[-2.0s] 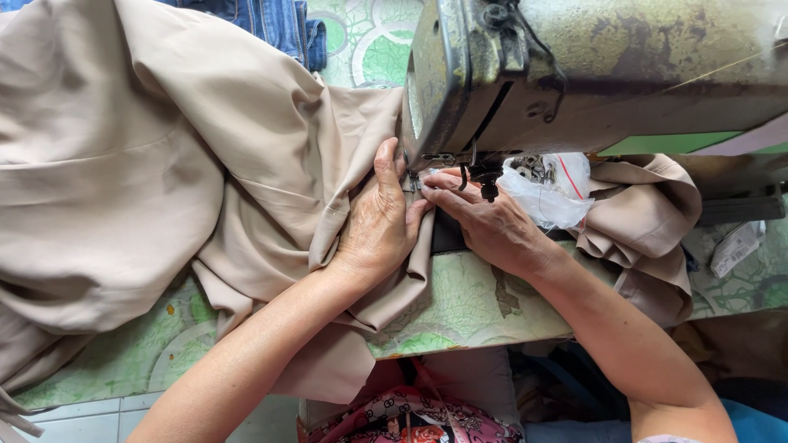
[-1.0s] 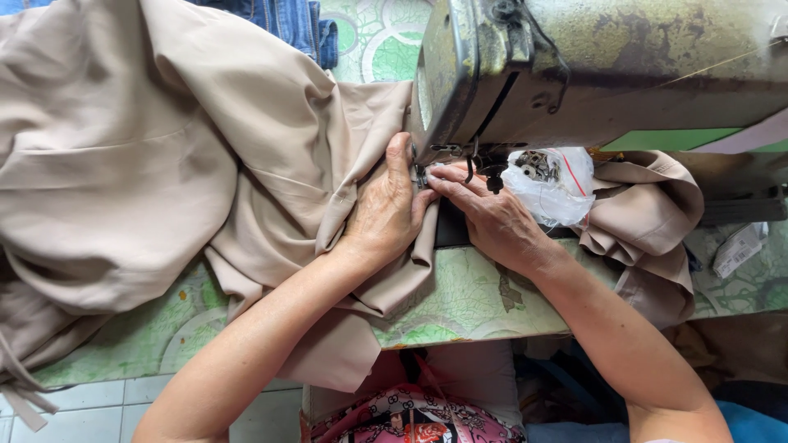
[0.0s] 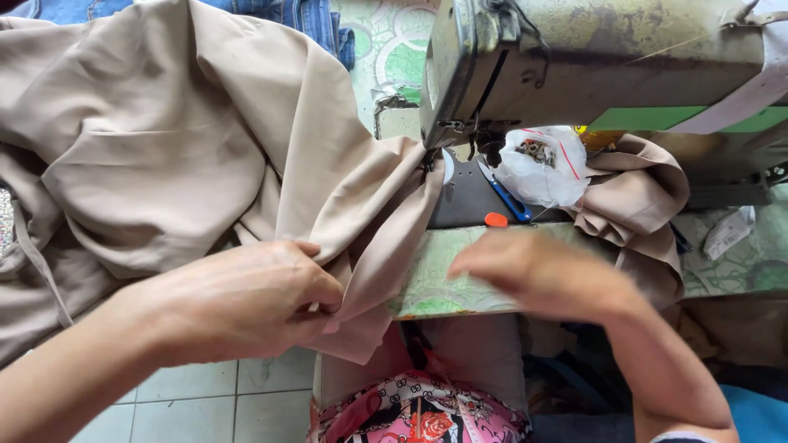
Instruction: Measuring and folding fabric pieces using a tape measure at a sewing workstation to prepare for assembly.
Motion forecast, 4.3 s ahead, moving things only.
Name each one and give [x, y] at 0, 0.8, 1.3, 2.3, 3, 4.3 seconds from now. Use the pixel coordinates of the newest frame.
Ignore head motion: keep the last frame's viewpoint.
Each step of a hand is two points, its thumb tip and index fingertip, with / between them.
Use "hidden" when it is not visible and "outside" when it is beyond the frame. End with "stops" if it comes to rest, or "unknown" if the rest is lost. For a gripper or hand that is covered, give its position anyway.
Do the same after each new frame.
beige fabric garment: [228, 172] [217, 193] [224, 194] [243, 201] [252, 203] [228, 211]
pink tape measure: [461, 406] [461, 406] [461, 406] [461, 406] outside [454, 387]
left hand: [334, 322]/[286, 329] [378, 335]/[379, 341] [357, 264]/[364, 242] [409, 291]/[394, 224] [431, 342]/[436, 272] [427, 328]/[400, 333]
right hand: [475, 273]/[452, 279] [440, 268]/[413, 269] [421, 258]/[417, 259] [429, 283]/[408, 274] [434, 409]/[438, 391] [445, 345]/[442, 327]

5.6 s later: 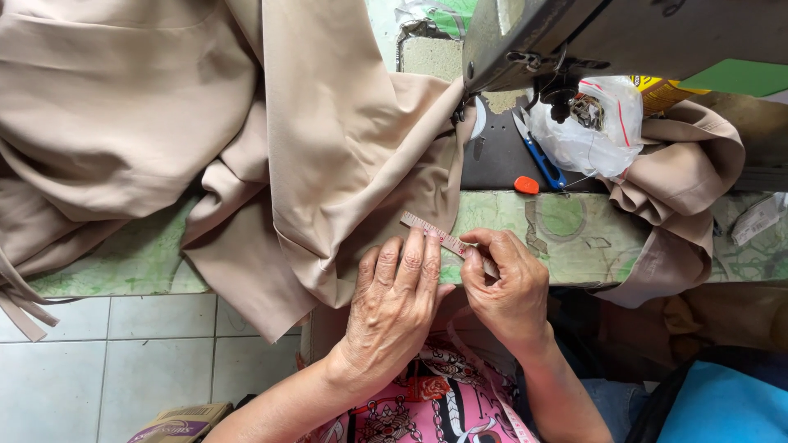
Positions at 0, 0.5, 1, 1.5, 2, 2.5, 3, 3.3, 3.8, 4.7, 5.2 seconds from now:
beige fabric garment: [240, 135] [244, 136] [243, 131] [230, 125] [220, 128] [220, 126] [217, 134] [205, 134] [200, 136] [207, 134] [195, 139]
pink tape measure: [453, 244] [454, 244] [466, 256] [464, 255] [472, 261] [466, 251] [460, 378] stops
orange tailor's chalk: [527, 186] [527, 186] [524, 183] [466, 185] [488, 169] [507, 154] [524, 141] stops
left hand: [454, 278]/[432, 233] [452, 278]/[432, 232] [454, 280]/[434, 233] [451, 280]/[430, 232] [447, 279]/[429, 248] [447, 283]/[431, 236] [394, 256]/[401, 255] [392, 251]/[390, 235] [388, 241]/[392, 217] [403, 250]/[382, 209] [377, 243]/[364, 232]
right hand: [479, 249]/[464, 239] [478, 246]/[463, 240] [525, 191]/[529, 163] [465, 201]/[454, 181] [407, 203]/[394, 207] [478, 174]/[436, 171] [432, 215]/[402, 203] [425, 204]/[413, 180] [422, 193]/[416, 195] [419, 192]/[430, 199] [422, 199]/[419, 197]

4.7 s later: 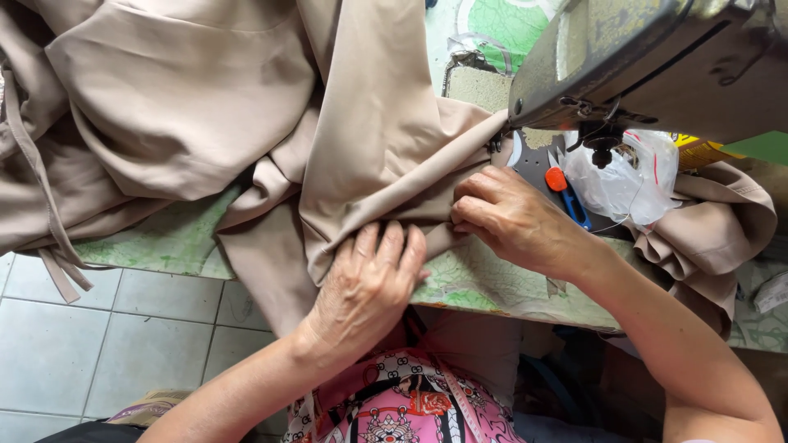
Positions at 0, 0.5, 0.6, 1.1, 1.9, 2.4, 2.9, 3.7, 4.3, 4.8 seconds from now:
beige fabric garment: [268, 135] [258, 139] [256, 138] [259, 142] [255, 141] [257, 140] [260, 135] [272, 122] [307, 131] [312, 120]
left hand: [429, 269]/[415, 227] [405, 259]/[396, 247] [402, 259]/[395, 240] [382, 250]/[399, 232] [394, 266]/[392, 254] [378, 251]/[380, 245] [367, 229]/[371, 220] [369, 238]/[378, 237] [491, 323]/[487, 321] [493, 329]/[498, 314]
right hand: [453, 216]/[462, 224] [454, 223]/[451, 220] [452, 217]/[449, 216] [443, 213]/[442, 211] [444, 240]/[428, 227] [432, 231]/[433, 217] [423, 207]/[434, 202] [437, 198]/[433, 199] [500, 285]/[480, 263] [520, 205]/[496, 177]

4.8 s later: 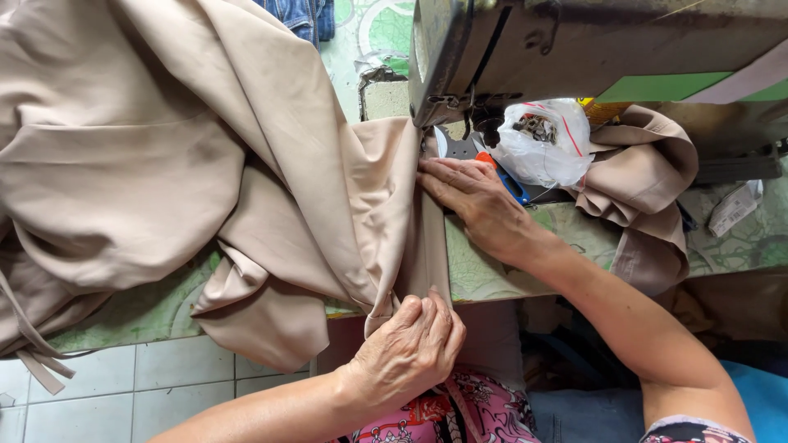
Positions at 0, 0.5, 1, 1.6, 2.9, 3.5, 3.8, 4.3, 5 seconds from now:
beige fabric garment: [222, 172] [236, 168] [233, 163] [230, 155] [245, 140] [241, 133] [224, 137] [203, 152] [205, 178]
left hand: [438, 320]/[444, 304] [449, 304]/[438, 319] [421, 246]/[424, 215] [420, 240]/[427, 211] [418, 185]/[415, 168] [410, 151]/[409, 142] [400, 134]/[402, 120] [395, 190]/[393, 189] [436, 329]/[425, 357]
right hand: [447, 196]/[417, 177] [452, 310]/[435, 288] [450, 295]/[434, 284] [451, 293]/[428, 281] [443, 230]/[426, 225] [442, 199]/[425, 197] [444, 193]/[422, 188] [448, 199]/[423, 186] [449, 199]/[420, 189]

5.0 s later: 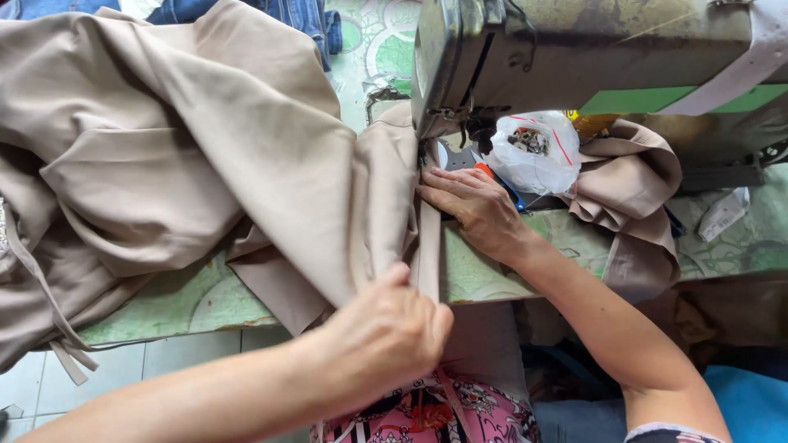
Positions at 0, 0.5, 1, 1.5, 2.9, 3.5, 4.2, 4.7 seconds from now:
beige fabric garment: [228, 172] [239, 183] [240, 189] [230, 178] [249, 149] [252, 138] [245, 138] [243, 133]
left hand: [431, 307]/[421, 334] [432, 351]/[440, 333] [442, 349]/[447, 331] [464, 307]/[437, 286] [428, 238]/[429, 206] [424, 204]/[424, 178] [402, 166]/[407, 157] [397, 144]/[406, 131]
right hand: [445, 197]/[418, 188] [478, 213]/[421, 201] [457, 311]/[425, 296] [446, 320]/[437, 308] [449, 281]/[432, 272] [442, 245]/[428, 238] [434, 217]/[423, 205] [434, 196]/[419, 182]

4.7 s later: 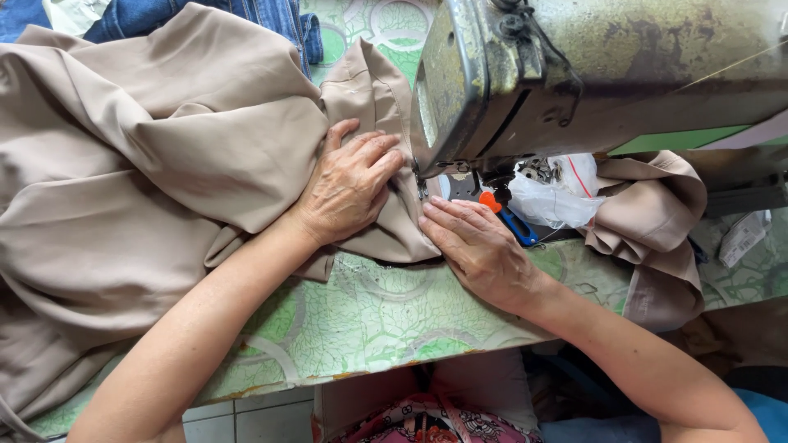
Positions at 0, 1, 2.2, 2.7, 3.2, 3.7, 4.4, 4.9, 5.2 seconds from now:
beige fabric garment: [209, 178] [201, 204] [215, 193] [211, 192] [178, 222] [104, 276] [138, 285] [178, 268] [187, 271]
left hand: [390, 176]/[400, 161] [425, 256]/[414, 241] [426, 254]/[426, 237] [426, 233]/[426, 212] [337, 135]/[338, 127] [265, 295]/[275, 278] outside [359, 357]/[382, 325] [344, 358]/[354, 351]
right hand: [436, 236]/[418, 221] [448, 246]/[430, 239] [448, 240]/[432, 237] [456, 229]/[430, 214] [464, 232]/[436, 215] [424, 280]/[430, 216] [418, 424]/[405, 419] [441, 418]/[434, 413] [437, 420]/[427, 413]

